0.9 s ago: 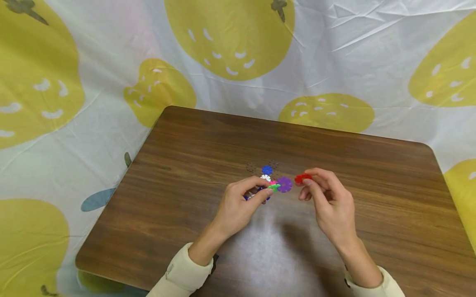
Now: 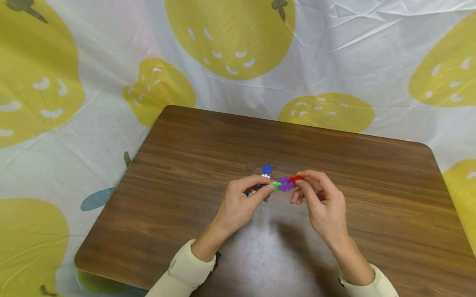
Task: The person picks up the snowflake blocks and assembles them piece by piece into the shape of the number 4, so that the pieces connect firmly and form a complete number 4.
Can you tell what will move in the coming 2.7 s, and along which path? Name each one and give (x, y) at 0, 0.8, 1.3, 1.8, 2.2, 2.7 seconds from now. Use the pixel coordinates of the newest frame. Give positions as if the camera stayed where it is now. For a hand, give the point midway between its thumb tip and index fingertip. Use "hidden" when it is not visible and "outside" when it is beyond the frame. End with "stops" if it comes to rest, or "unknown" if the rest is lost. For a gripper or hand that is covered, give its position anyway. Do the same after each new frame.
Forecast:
red snowflake block: (296, 178) (295, 176) (296, 184) (296, 187) (302, 180) (286, 169)
left hand: (275, 185) (270, 181) (271, 183) (265, 175) (244, 159) (272, 173)
right hand: (298, 178) (295, 178) (295, 184) (299, 185) (300, 182) (286, 173)

